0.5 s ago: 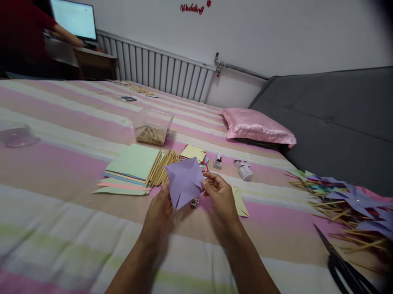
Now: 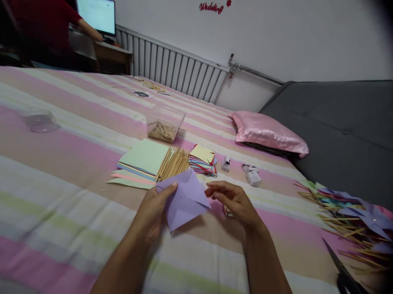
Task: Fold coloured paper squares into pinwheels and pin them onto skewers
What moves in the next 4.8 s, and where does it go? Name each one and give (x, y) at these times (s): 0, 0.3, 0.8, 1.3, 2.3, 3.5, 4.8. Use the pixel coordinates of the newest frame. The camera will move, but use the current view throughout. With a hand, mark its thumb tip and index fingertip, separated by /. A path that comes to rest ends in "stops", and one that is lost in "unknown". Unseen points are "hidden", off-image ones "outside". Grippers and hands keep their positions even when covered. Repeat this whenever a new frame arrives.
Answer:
purple paper pinwheel sheet: (184, 198) (192, 213) (194, 208) (195, 208) (197, 208) (180, 189) (192, 190)
left hand: (182, 183)/(183, 179) (193, 194)/(198, 195) (195, 196)/(198, 196) (198, 199)/(200, 200) (199, 206)/(198, 204) (181, 185)/(176, 182) (198, 190)/(194, 188)
right hand: (214, 193)/(207, 186) (209, 214)/(202, 214) (207, 205)/(207, 210) (202, 207)/(207, 209) (199, 206)/(206, 206) (201, 203)/(196, 194) (198, 192)/(202, 199)

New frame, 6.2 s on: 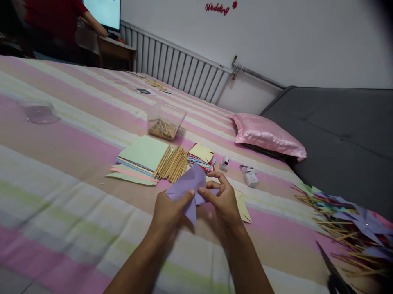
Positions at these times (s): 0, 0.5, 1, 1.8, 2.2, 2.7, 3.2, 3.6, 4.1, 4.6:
purple paper pinwheel sheet: (193, 189) (196, 203) (195, 202) (192, 200) (193, 201) (195, 199) (184, 189) (182, 187) (187, 186) (190, 186)
left hand: (197, 190)/(192, 187) (201, 197)/(199, 200) (198, 197)/(194, 203) (195, 196)/(193, 201) (196, 197)/(193, 203) (198, 197)/(197, 193) (186, 186)/(183, 183) (182, 182)/(180, 177) (189, 186)/(186, 189) (192, 186)/(189, 190)
right hand: (200, 188)/(209, 176) (201, 202)/(202, 181) (199, 196)/(203, 179) (197, 199)/(201, 202) (197, 197)/(202, 199) (198, 196)/(207, 167) (208, 186)/(213, 172) (191, 204)/(187, 196) (194, 191)/(196, 196) (196, 187)/(199, 191)

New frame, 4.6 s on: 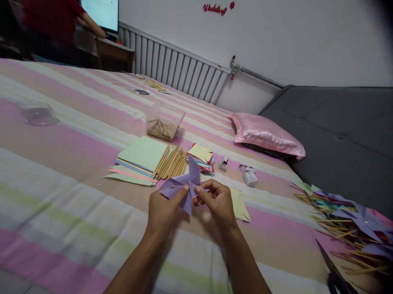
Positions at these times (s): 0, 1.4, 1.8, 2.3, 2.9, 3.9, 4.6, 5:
purple paper pinwheel sheet: (189, 186) (197, 192) (197, 204) (196, 203) (195, 200) (181, 187) (181, 185) (184, 184)
left hand: (191, 186)/(188, 190) (196, 190)/(194, 188) (199, 198)/(196, 202) (196, 202)/(194, 205) (195, 198)/(193, 198) (182, 185)/(178, 187) (182, 184)/(176, 189) (186, 183)/(180, 187)
right hand: (194, 187)/(198, 191) (201, 189)/(207, 173) (200, 201)/(202, 176) (199, 199)/(203, 171) (201, 193)/(203, 173) (207, 186)/(207, 179) (183, 204)/(182, 200) (188, 194)/(189, 197)

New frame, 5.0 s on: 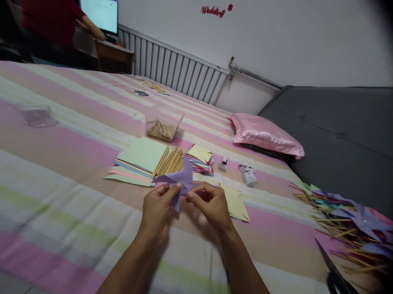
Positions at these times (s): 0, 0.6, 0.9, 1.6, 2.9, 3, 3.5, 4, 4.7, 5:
purple paper pinwheel sheet: (183, 185) (188, 184) (190, 184) (180, 182) (184, 186) (185, 186) (185, 185) (188, 185) (191, 187) (191, 187)
small metal pin: hidden hidden hidden hidden hidden hidden (208, 181) (187, 192) (191, 192) (191, 192)
left hand: (185, 183)/(179, 188) (189, 187)/(186, 189) (190, 188)/(187, 188) (179, 183)/(178, 186) (185, 185)/(181, 191) (185, 185)/(180, 191) (183, 186)/(179, 196) (189, 189)/(184, 200) (192, 190)/(186, 201) (192, 190)/(189, 198)
right hand: (187, 194)/(188, 197) (190, 192)/(191, 197) (190, 192)/(190, 198) (201, 187)/(201, 187) (202, 195)/(196, 194) (202, 195)/(196, 194) (209, 183)/(209, 181) (192, 195)/(187, 194) (193, 193)/(193, 192) (192, 193)/(192, 193)

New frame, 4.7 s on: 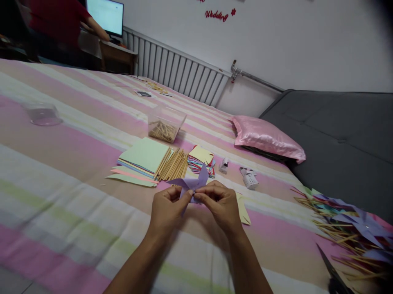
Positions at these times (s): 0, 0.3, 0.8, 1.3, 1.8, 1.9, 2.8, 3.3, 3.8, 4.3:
purple paper pinwheel sheet: (193, 188) (194, 188) (195, 189) (199, 192) (200, 193) (200, 193) (200, 195) (201, 193) (198, 195) (203, 191)
left hand: (194, 191)/(188, 201) (194, 191)/(191, 199) (195, 193)/(191, 201) (196, 195)/(195, 197) (197, 195)/(197, 197) (197, 195)/(197, 198) (196, 197)/(195, 202) (200, 198)/(198, 199) (197, 198)/(196, 200) (179, 188)/(176, 179)

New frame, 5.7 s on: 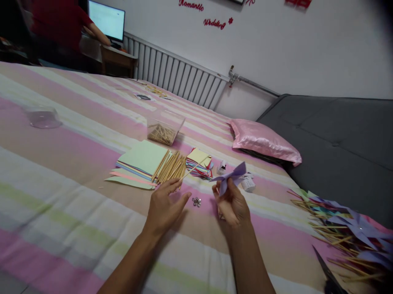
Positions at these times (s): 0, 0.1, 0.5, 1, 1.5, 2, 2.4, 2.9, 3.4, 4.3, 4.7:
purple paper pinwheel sheet: (230, 176) (239, 176) (248, 175) (240, 177) (216, 186) (207, 191) (229, 188) (210, 207) (212, 202) (209, 199) (208, 199)
wooden skewer: (193, 170) (197, 176) (214, 190) (208, 191) (198, 194) (201, 194) (203, 193) (198, 188) (201, 190) (205, 191) (205, 191)
left hand: (189, 192)/(185, 183) (192, 194)/(188, 186) (200, 205)/(201, 198) (195, 203)/(191, 205) (195, 201)/(193, 192) (195, 203)/(200, 206) (193, 198)/(197, 195) (187, 193)/(193, 189) (189, 195)/(195, 197) (188, 194)/(191, 208) (187, 195)/(191, 206)
right hand: (229, 178)/(229, 179) (238, 177)/(239, 178) (245, 176)/(247, 178) (237, 177)/(239, 180) (217, 184)/(218, 183) (207, 191)/(207, 189) (230, 187)/(224, 186) (208, 201)/(209, 200) (209, 198)/(214, 197) stops

